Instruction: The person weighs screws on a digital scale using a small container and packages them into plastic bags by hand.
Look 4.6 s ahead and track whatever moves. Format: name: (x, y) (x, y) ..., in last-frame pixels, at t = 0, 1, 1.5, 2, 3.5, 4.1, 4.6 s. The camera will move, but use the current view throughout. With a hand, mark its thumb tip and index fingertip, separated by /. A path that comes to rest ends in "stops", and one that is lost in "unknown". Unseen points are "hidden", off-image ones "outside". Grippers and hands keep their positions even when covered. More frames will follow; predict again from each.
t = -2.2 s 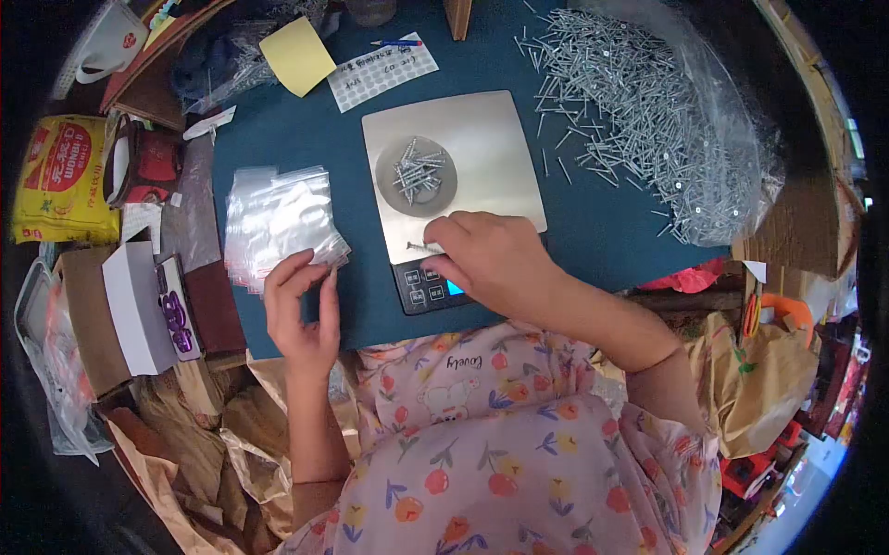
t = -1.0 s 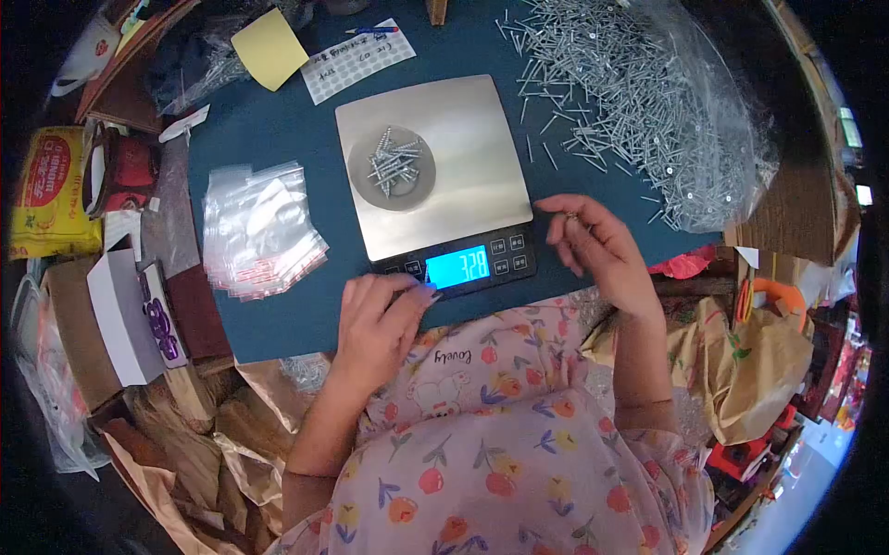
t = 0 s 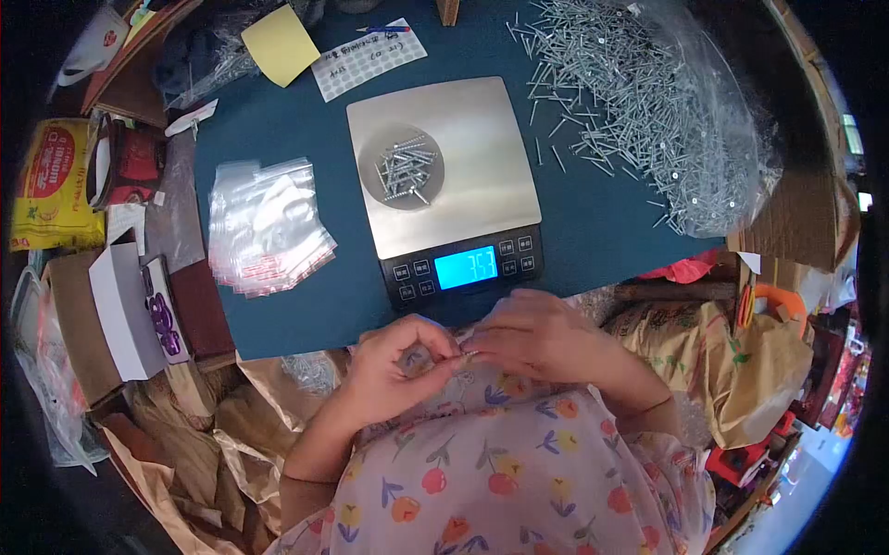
small translucent plastic cup: (401, 168) (420, 174) (434, 181) (434, 181) (430, 181) (476, 281) (467, 198)
small clear zip bag: hidden hidden hidden (324, 236) (456, 319) (435, 288) (438, 310)
bunch of silver screws: (404, 169) (421, 176) (432, 183) (432, 183) (430, 181) (439, 280) (438, 313)
left hand: (454, 363)/(446, 350) (429, 241)/(379, 156) (373, 271)/(345, 220) (311, 274)/(309, 263) (442, 362)/(436, 353) (435, 321)/(446, 310) (426, 331)/(428, 318)
right hand: (488, 366)/(473, 345) (510, 239)/(497, 219) (530, 168)/(530, 149) (582, 166)/(580, 143) (434, 229)/(444, 144) (474, 305)/(438, 252) (488, 294)/(494, 275)

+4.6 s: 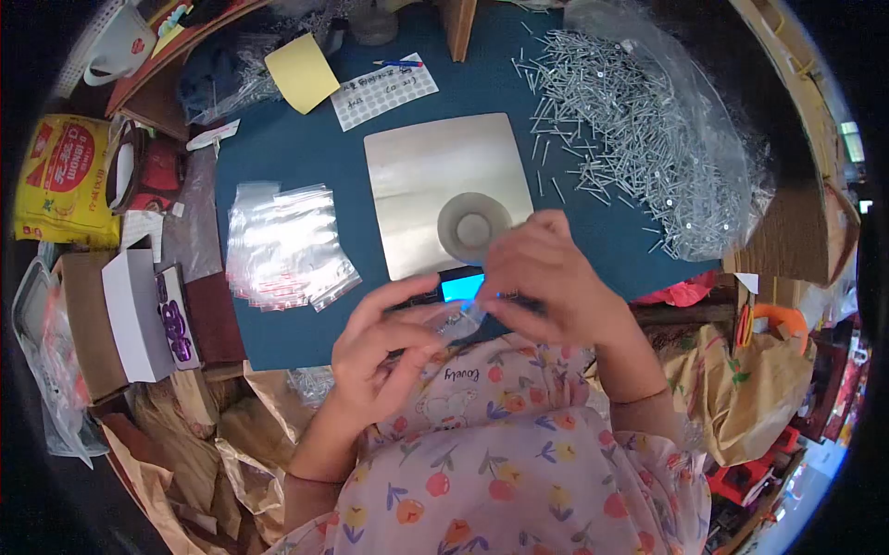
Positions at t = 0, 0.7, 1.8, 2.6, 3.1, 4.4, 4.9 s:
small clear zip bag: (444, 326) (469, 361) hidden hidden hidden hidden hidden
small clear zip bag: hidden hidden hidden hidden hidden (330, 242) (386, 349)
bunch of silver screws: (444, 329) (466, 362) hidden hidden hidden hidden hidden
bunch of silver screws: hidden hidden (572, 104) (481, 216) (468, 226) stops
left hand: (433, 345)/(435, 332) (449, 377)/(445, 370) (324, 360)/(320, 339) (354, 352)/(354, 332) (350, 340)/(349, 315) (324, 292)/(333, 271) (395, 345)/(380, 349)
right hand: (490, 313)/(496, 296) (487, 391)/(502, 381) (582, 112)/(563, 93) (497, 226)/(473, 202) (573, 140)/(553, 113) (520, 196)/(505, 179) (503, 217)/(489, 190)

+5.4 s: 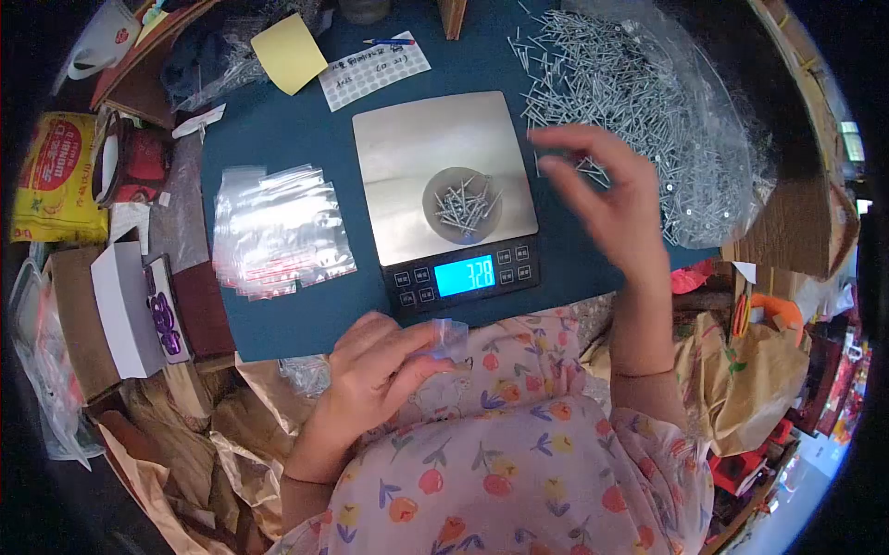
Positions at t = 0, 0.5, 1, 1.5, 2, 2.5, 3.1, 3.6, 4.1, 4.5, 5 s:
small translucent plastic cup: (461, 205) (461, 205) (461, 205) (461, 205) (494, 258) (482, 205) stops
small clear zip bag: (442, 341) (442, 345) (482, 387) (427, 312) (449, 286) (440, 278) (439, 341) (473, 345) (452, 355) hidden hidden
bunch of silver screws: (463, 207) (463, 207) (463, 207) (463, 207) (507, 255) (441, 280) (434, 345) hidden hidden hidden hidden
left hand: (448, 367)/(435, 326) (451, 371)/(443, 327) (480, 405)/(477, 374) (424, 365)/(402, 367) (451, 323)/(450, 313) (436, 317)/(438, 309) (459, 335)/(461, 313) (459, 369)/(454, 363) (407, 372)/(410, 372) (297, 398)/(298, 371) (326, 359)/(329, 326)
right hand: (547, 166)/(544, 139) (560, 179)/(570, 174) (488, 374)/(499, 369) (498, 239)/(511, 168) (494, 287)/(467, 232) (493, 245)/(484, 175) (487, 326)/(491, 318) (479, 378)/(499, 361) (479, 372)/(506, 351) (552, 118)/(577, 94) (579, 138)/(578, 120)

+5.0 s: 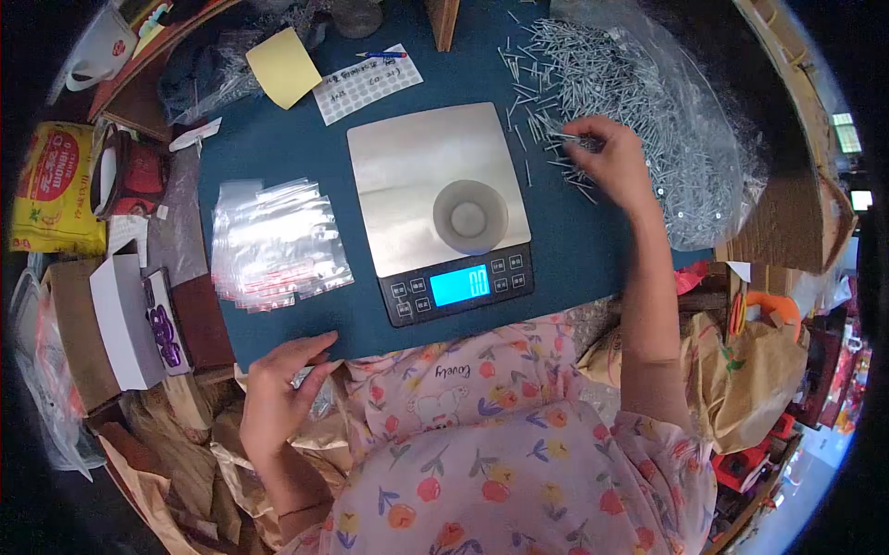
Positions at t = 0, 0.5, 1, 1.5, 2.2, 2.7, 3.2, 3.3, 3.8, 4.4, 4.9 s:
small clear zip bag: hidden hidden hidden hidden (336, 249) (348, 255) (403, 302) (451, 333) (483, 391) (441, 335) (423, 304)
bunch of silver screws: (578, 140) (605, 128) (549, 131) (471, 220) stops
left hand: (326, 369)/(328, 337) (338, 356)/(338, 333) (348, 353)/(350, 331) (346, 342)/(346, 322) (343, 309)/(349, 281) (335, 300)/(337, 289) (363, 327)/(373, 314) (403, 348)/(414, 338) (463, 406)/(454, 403) (430, 368)/(421, 366) (421, 343)/(420, 334)
right hand: (570, 146)/(568, 128) (610, 121)/(602, 107) (546, 130)/(529, 108) (517, 171)/(503, 157) (516, 174)/(502, 186) (479, 226)/(452, 181) (474, 303)/(453, 270) (465, 359)/(435, 316) (480, 391)/(491, 377) (546, 180)/(557, 139) (474, 270)/(480, 186)

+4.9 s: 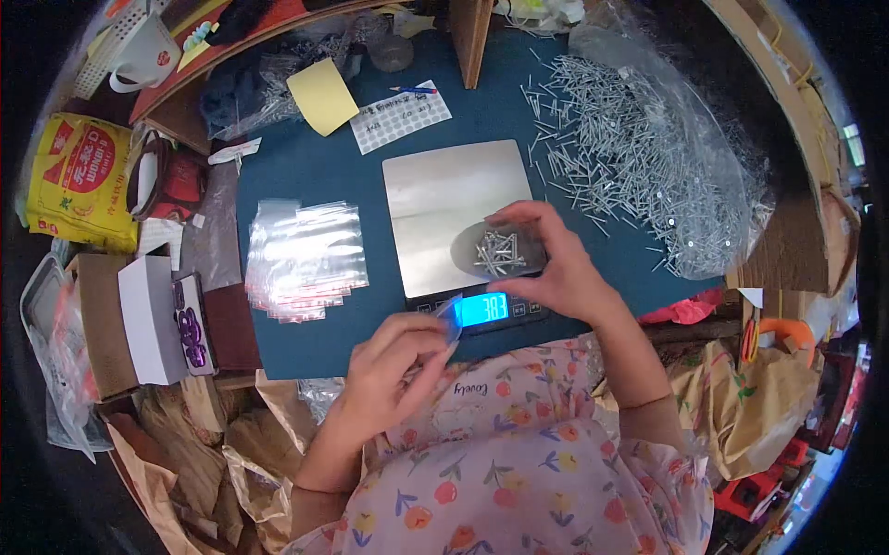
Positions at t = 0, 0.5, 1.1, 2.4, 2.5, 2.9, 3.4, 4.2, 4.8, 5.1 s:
small translucent plastic cup: (500, 250) (508, 314) (494, 238) (496, 246) stops
small clear zip bag: (447, 322) (469, 326) (453, 316) (474, 390) (468, 393) (399, 409) hidden hidden hidden hidden
bunch of silver screws: (497, 251) (470, 323) (456, 318) hidden hidden hidden hidden hidden hidden hidden
left hand: (444, 357)/(443, 348) (467, 351)/(477, 337) (448, 340)/(444, 331) (466, 411)/(466, 402) (446, 411)/(443, 404) (380, 413)/(368, 413) (300, 424)/(285, 408) unknown
right hand: (495, 293)/(502, 218) (517, 340)/(476, 308) (496, 278)/(501, 206) (480, 413)/(505, 400) (475, 417)/(500, 403) (453, 405)/(454, 389) (518, 340)/(517, 343) (565, 252)/(571, 233) (558, 236)/(565, 211) (558, 229)/(567, 201)

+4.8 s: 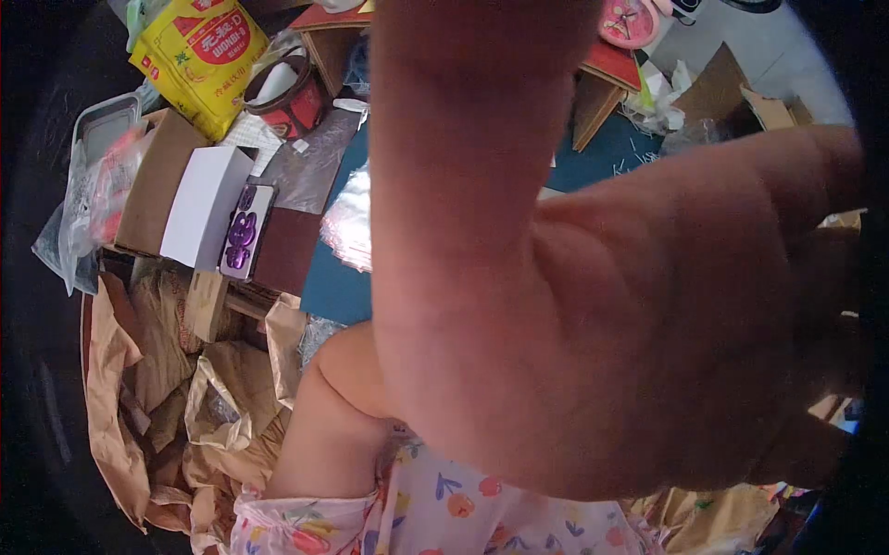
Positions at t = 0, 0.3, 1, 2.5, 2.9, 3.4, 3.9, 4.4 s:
small translucent plastic cup: (558, 277) (558, 277) (558, 277) (558, 277) (558, 277) (558, 277) (558, 277) (552, 254)
bunch of silver screws: hidden hidden hidden hidden (627, 257) (663, 248) (626, 238) (550, 249)
right hand: (604, 292)/(616, 274) (605, 286)/(620, 267) (611, 277)/(630, 254) (613, 256)/(620, 232) (620, 256)/(628, 245) (670, 211)/(660, 214) (647, 202)/(638, 209) (615, 197)/(594, 213)

